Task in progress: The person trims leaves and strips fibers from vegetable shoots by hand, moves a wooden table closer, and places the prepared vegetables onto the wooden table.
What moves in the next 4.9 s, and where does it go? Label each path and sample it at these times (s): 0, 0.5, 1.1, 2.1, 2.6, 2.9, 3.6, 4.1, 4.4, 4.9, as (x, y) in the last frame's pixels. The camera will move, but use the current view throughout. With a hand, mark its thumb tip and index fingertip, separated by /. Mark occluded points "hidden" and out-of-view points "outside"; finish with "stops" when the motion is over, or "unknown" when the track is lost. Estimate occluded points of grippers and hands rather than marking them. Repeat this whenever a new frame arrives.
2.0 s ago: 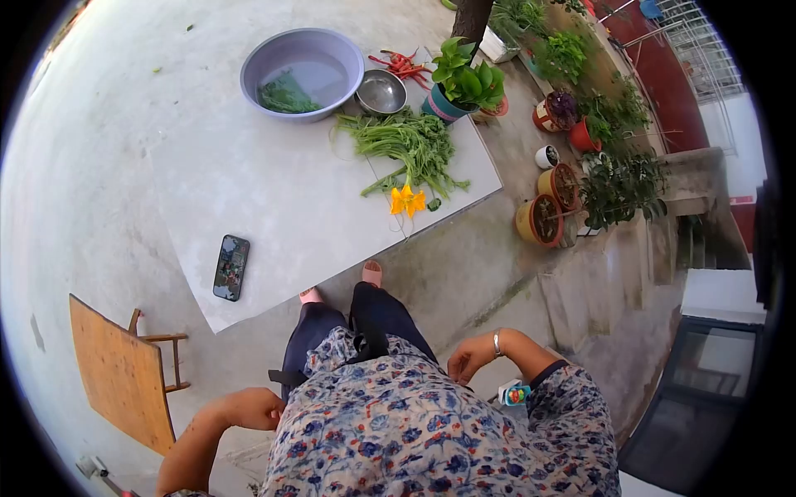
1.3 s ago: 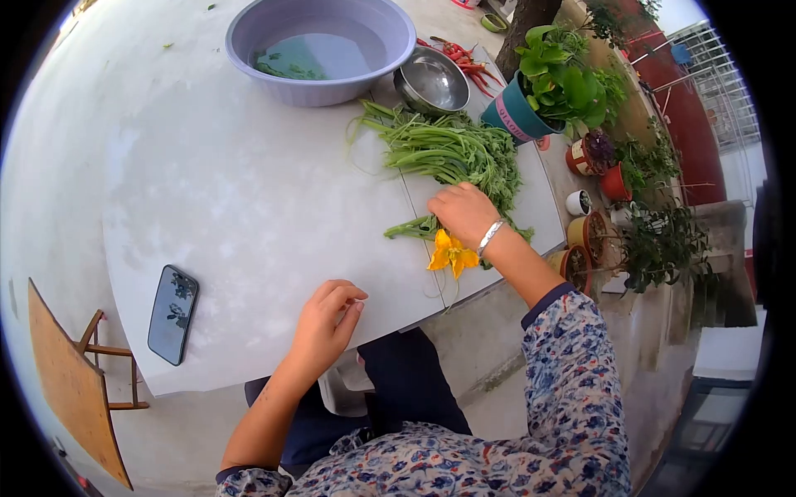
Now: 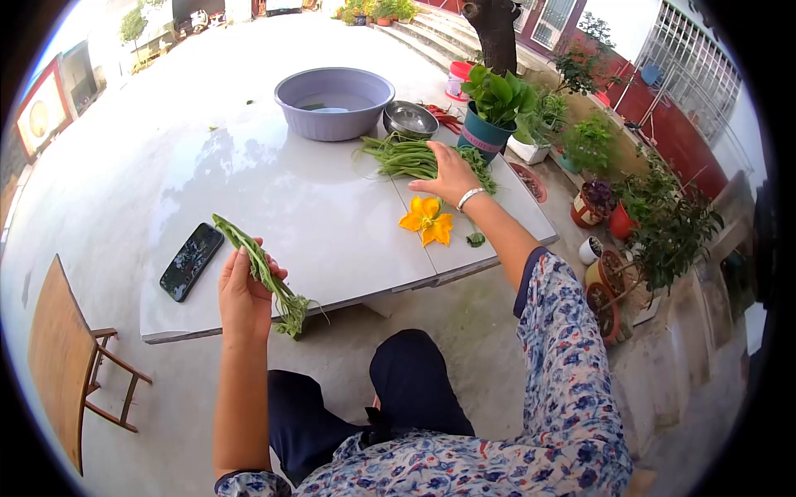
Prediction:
single green vegetable shoot: (262, 268) (314, 262) (318, 268) (296, 227) (267, 231) (290, 186) (290, 231) (287, 222) (273, 230) (270, 237)
bunch of green shoots with a yellow flower: (423, 159) (421, 171) (375, 230) (353, 210) (353, 199) (363, 192) stops
left hand: (243, 248)/(258, 241) (296, 236)/(313, 235) (313, 236)/(320, 235) (308, 234)/(296, 224) (249, 209)/(256, 201) (281, 195)/(287, 188) (289, 222)/(297, 224) (282, 214)/(291, 211) (269, 209)/(277, 207) (271, 209)/(282, 211)
right hand: (411, 186)/(432, 142) (431, 191)/(432, 155) (373, 153)/(392, 144) (341, 214)/(328, 178) (364, 228)/(326, 197) (345, 214)/(329, 189) (316, 218)/(310, 209) (319, 207)/(306, 196) (324, 205)/(305, 206) (309, 221)/(306, 220)

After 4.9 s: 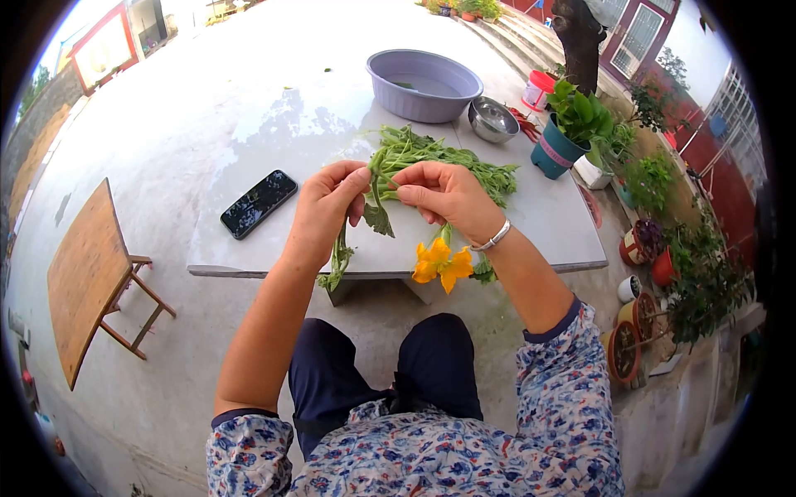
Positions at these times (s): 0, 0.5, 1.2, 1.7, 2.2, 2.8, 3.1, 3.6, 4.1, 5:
single green vegetable shoot: (358, 196) (325, 218) (351, 264) (350, 313) (322, 282) (345, 284) (341, 293) (348, 307) (351, 300) (354, 296)
left hand: (367, 169)/(375, 175) (330, 177)/(342, 185) (351, 239)/(360, 244) (347, 285)/(363, 302) (311, 253)/(333, 251) (339, 254)/(355, 252) (339, 275)/(354, 262) (354, 278)/(360, 281) (356, 270)/(360, 266) (349, 264)/(364, 263)
right hand: (403, 189)/(397, 188) (409, 199)/(386, 209) (360, 256)/(368, 258) (386, 290)/(388, 304) (485, 210)/(466, 215) (528, 220)/(507, 215) (392, 342)/(380, 339) (386, 272)/(365, 260) (376, 288)/(373, 275) (398, 250)/(402, 267)

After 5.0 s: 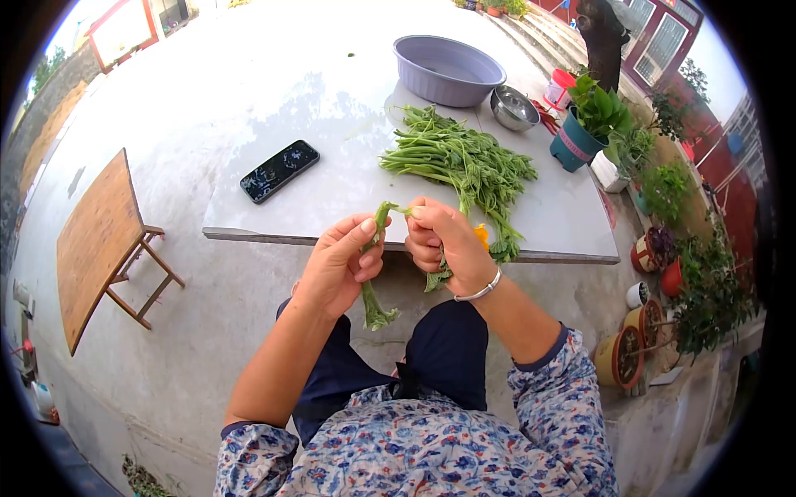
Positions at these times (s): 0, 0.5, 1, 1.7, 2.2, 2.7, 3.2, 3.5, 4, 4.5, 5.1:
single green vegetable shoot: (372, 255) (362, 245) (354, 261) (358, 250) (355, 263) (367, 277) (370, 272) (373, 256) (375, 253) (373, 256) (366, 251)
left hand: (369, 222)/(383, 224) (396, 236)/(395, 224) (379, 227)/(383, 234) (389, 233)/(388, 238) (371, 232)/(372, 240) (404, 275)/(393, 266) (382, 262)/(377, 252) (379, 262)/(373, 251) (380, 256)/(378, 244) (366, 239)/(378, 235) (362, 239)/(368, 232)
right hand: (419, 212)/(421, 229) (411, 223)/(398, 244) (400, 228)/(399, 221) (403, 228)/(398, 230) (447, 175)/(436, 176) (441, 203)/(430, 199) (403, 242)/(389, 247) (403, 243)/(396, 246) (402, 238)/(400, 243) (391, 232)/(385, 238) (387, 227)/(385, 228)

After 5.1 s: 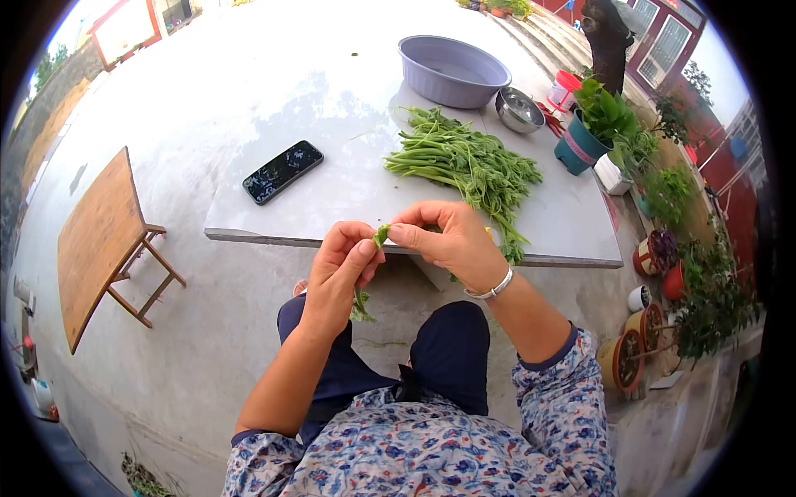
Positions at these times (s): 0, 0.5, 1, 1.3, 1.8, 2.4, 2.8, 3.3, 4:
single green vegetable shoot: (372, 255) (375, 257) (355, 248) (333, 233) (356, 243) (365, 248) (336, 233) (366, 256) (367, 260)
left hand: (367, 243)/(374, 235) (382, 265)/(376, 250) (329, 215)/(342, 208) (312, 203)/(330, 196) (353, 238)/(356, 225) (357, 232)/(364, 223) (316, 205)/(340, 196) (353, 223)/(367, 222) (371, 235)/(372, 228)
right hand: (394, 231)/(391, 232) (403, 245)/(400, 248) (387, 276)/(383, 277) (413, 336)/(420, 333) (379, 222)/(376, 218) (380, 227)/(380, 230) (400, 303)/(400, 302) (375, 221)/(373, 212) (394, 228)/(397, 225)

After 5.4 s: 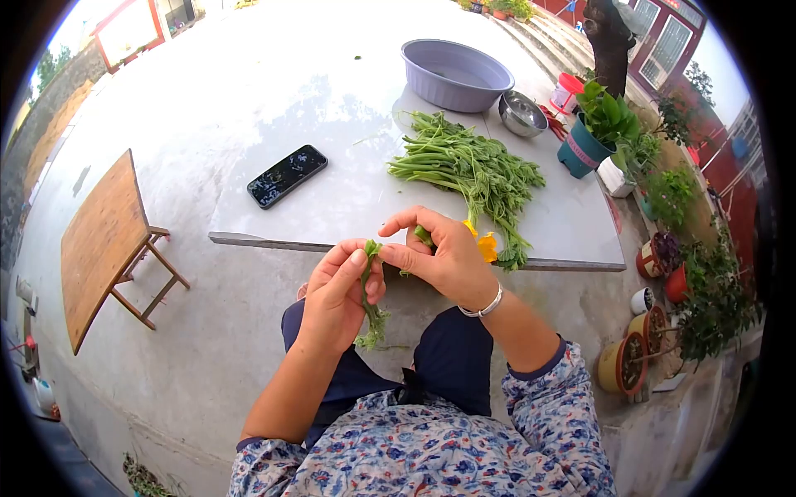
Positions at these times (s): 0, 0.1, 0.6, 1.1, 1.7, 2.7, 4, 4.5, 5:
single green vegetable shoot: (367, 286) (366, 287) (341, 245) (302, 211) (345, 266) (347, 247) (359, 257) (370, 253) (332, 241)
left hand: (358, 253)/(369, 249) (359, 250)/(370, 248) (312, 197)/(326, 204) (268, 162)/(294, 165) (351, 251)/(353, 237) (319, 207)/(333, 204) (361, 258)/(364, 248) (370, 254)/(372, 243) (294, 201)/(312, 199)
right hand: (397, 247)/(394, 241) (388, 243)/(393, 239) (396, 315)/(402, 311) (413, 340)/(419, 338) (385, 239)/(381, 236) (387, 280)/(388, 283) (386, 245)/(383, 247) (393, 241)/(391, 248) (399, 304)/(404, 304)

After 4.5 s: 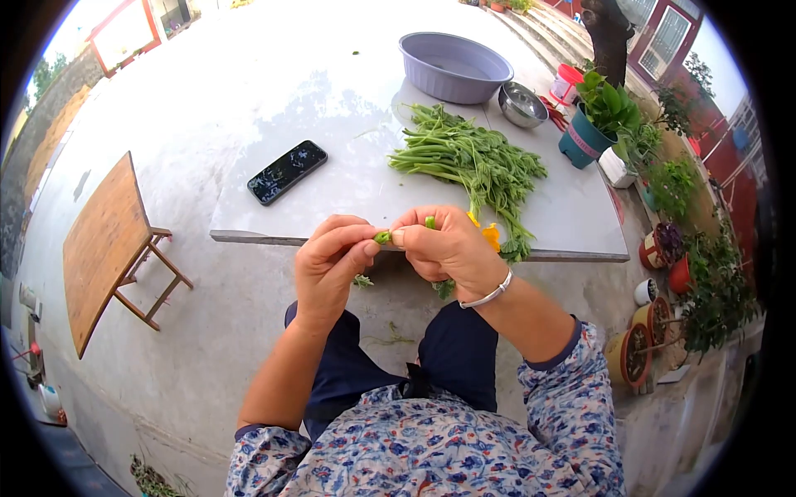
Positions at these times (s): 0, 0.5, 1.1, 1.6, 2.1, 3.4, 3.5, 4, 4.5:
single green vegetable shoot: (373, 245) (334, 234) (346, 248) (375, 252) (366, 258) (365, 263) (370, 263) (338, 241) (344, 255)
left hand: (373, 246)/(375, 235) (295, 194)/(313, 192) (327, 206)/(351, 190) (363, 235)/(379, 235) (371, 243)/(380, 242) (359, 237)/(370, 230) (362, 240)/(371, 230) (313, 209)/(336, 204) (332, 218)/(355, 205)
right hand: (396, 233)/(394, 240) (404, 297)/(408, 297) (395, 291)/(398, 287) (398, 195)/(387, 200) (403, 239)/(395, 230) (380, 234)/(381, 221) (382, 222)/(386, 216) (387, 323)/(393, 317) (388, 275)/(394, 272)

